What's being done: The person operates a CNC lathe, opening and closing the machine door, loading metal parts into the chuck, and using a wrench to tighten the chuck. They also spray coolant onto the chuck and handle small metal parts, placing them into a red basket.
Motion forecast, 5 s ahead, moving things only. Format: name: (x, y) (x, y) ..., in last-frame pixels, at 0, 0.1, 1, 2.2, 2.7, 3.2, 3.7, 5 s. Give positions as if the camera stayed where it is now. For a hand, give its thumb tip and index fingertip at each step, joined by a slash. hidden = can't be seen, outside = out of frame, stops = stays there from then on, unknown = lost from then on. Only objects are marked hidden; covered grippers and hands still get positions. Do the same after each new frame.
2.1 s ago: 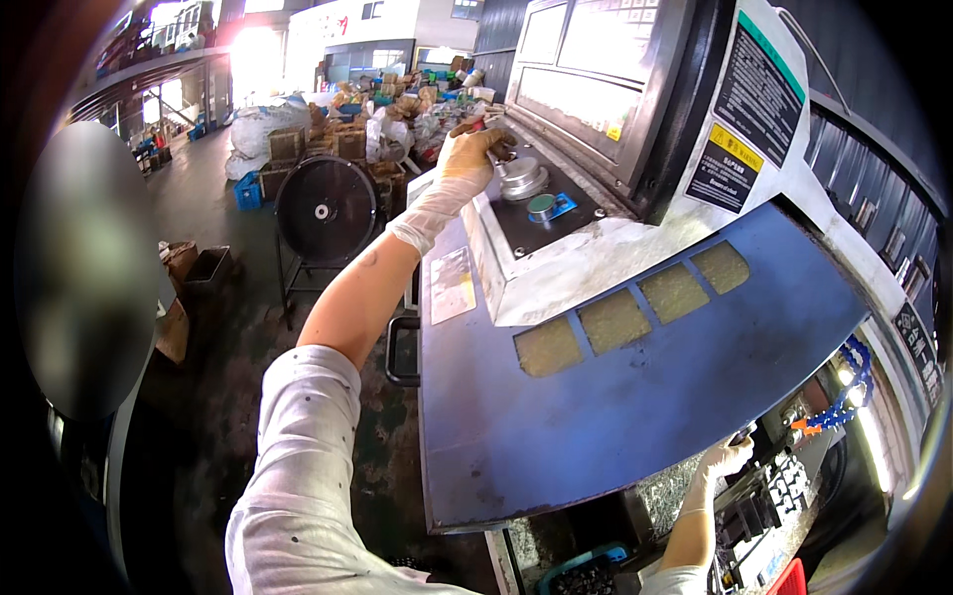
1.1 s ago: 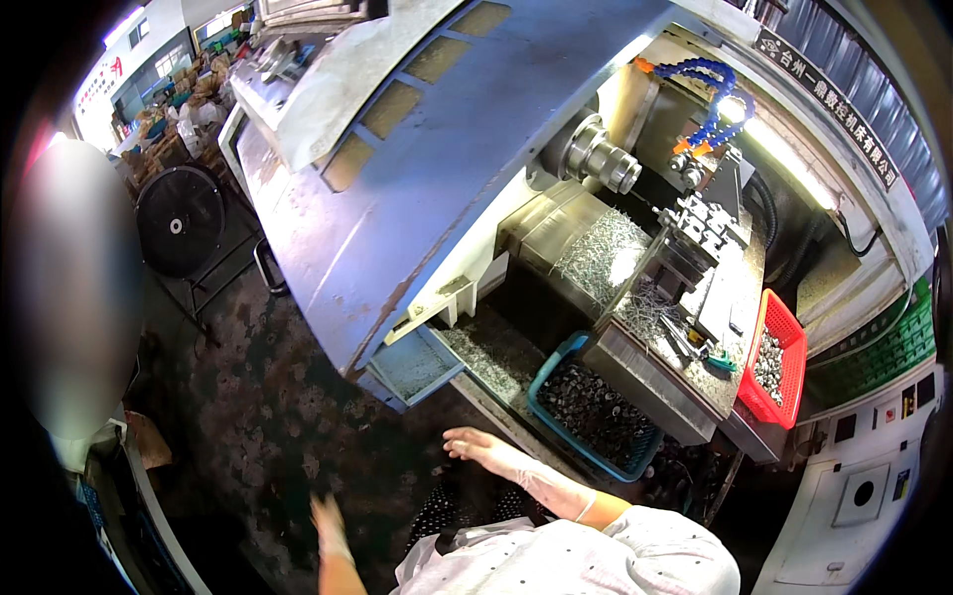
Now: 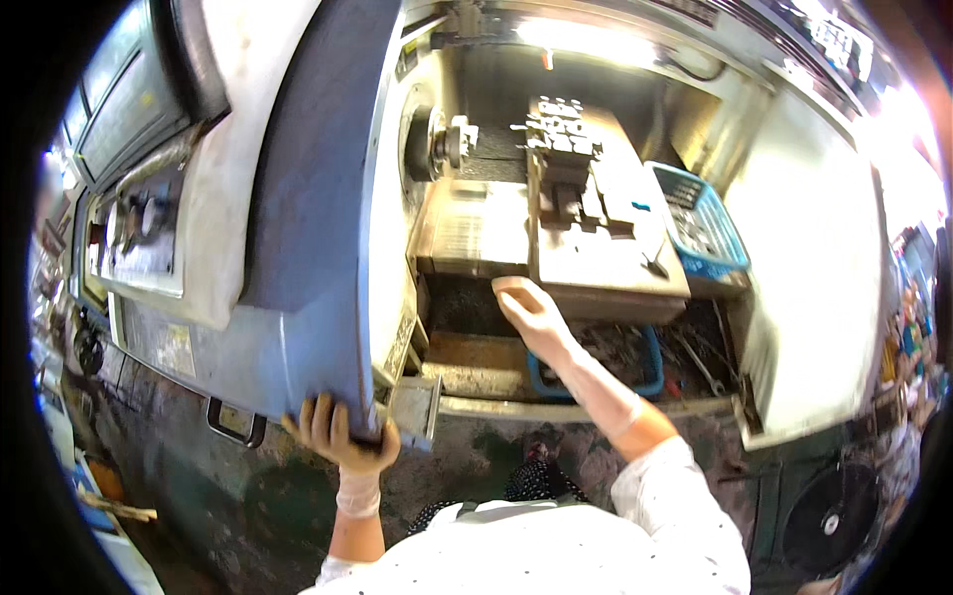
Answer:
blue sliding lathe door: (298, 253) (300, 255) (284, 231) (327, 88) stops
L-shaped hex wrench: (575, 242) (575, 242) (596, 240) (493, 166) (484, 153) (477, 159) (464, 181) (477, 187)
round metal lathe chuck: (442, 144) (442, 144) (442, 144) (460, 134) (448, 136) (434, 144) stops
left hand: (384, 419)/(339, 401) (383, 434)/(335, 414) (380, 440)/(319, 430) (475, 152)/(465, 125) (464, 125)/(460, 116) (460, 130)/(457, 131) stops
right hand: (501, 298)/(497, 289) (481, 202)/(480, 199) (612, 239)/(607, 234) (489, 170)/(483, 172) (482, 157)/(475, 162) (476, 164)/(468, 172) (468, 172)/(463, 181) (474, 159)/(470, 172)

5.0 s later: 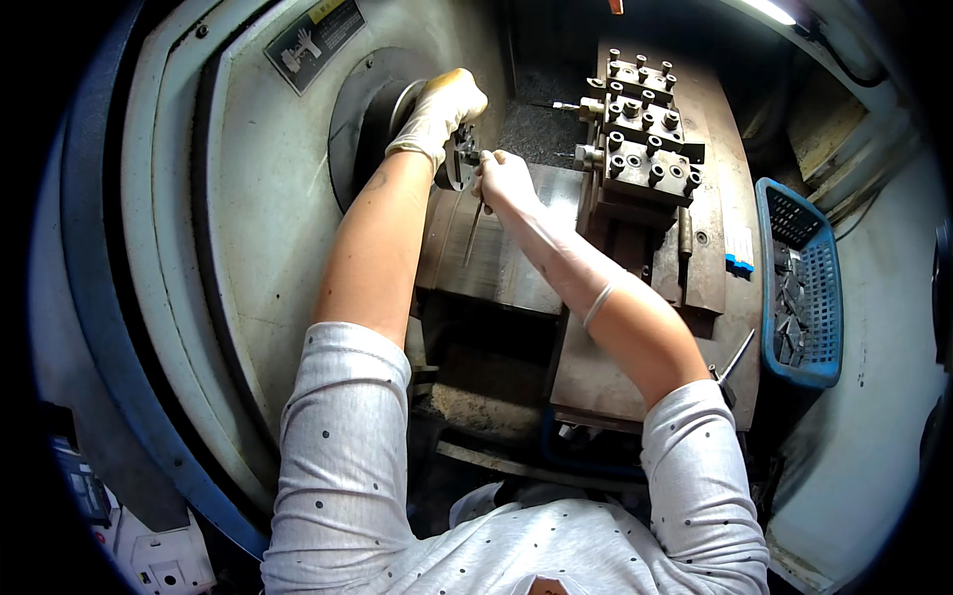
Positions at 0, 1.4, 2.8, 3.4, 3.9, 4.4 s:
L-shaped hex wrench: (476, 216) (484, 182) (489, 174) (478, 149) (466, 167) (510, 119)
round metal lathe chuck: (424, 131) (423, 131) (427, 131) (412, 149) (424, 133) (427, 128)
left hand: (470, 99)/(466, 100) (464, 97)/(457, 89) (477, 94)/(466, 97) (438, 132)/(430, 110) (469, 95)/(463, 93) (475, 88)/(467, 95)
right hand: (482, 152)/(477, 172) (466, 208)/(476, 193) (484, 196)/(480, 204) (474, 150)/(483, 150) (465, 176)/(468, 166) (501, 115)/(497, 128)

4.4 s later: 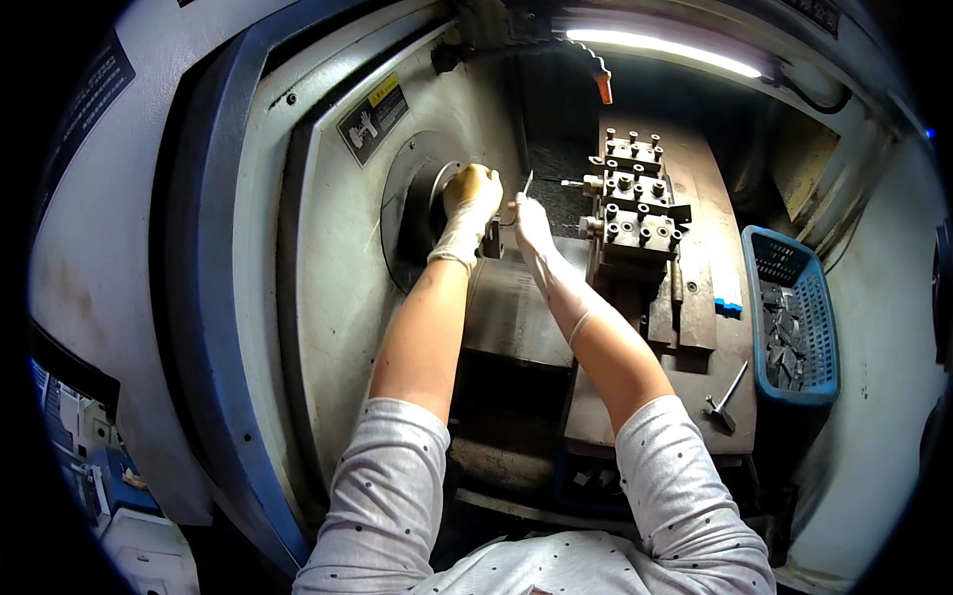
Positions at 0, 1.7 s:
L-shaped hex wrench: (523, 198) (644, 443)
left hand: (493, 171)/(486, 177) (470, 229)/(483, 199)
right hand: (515, 194)/(512, 206) (626, 441)/(616, 444)

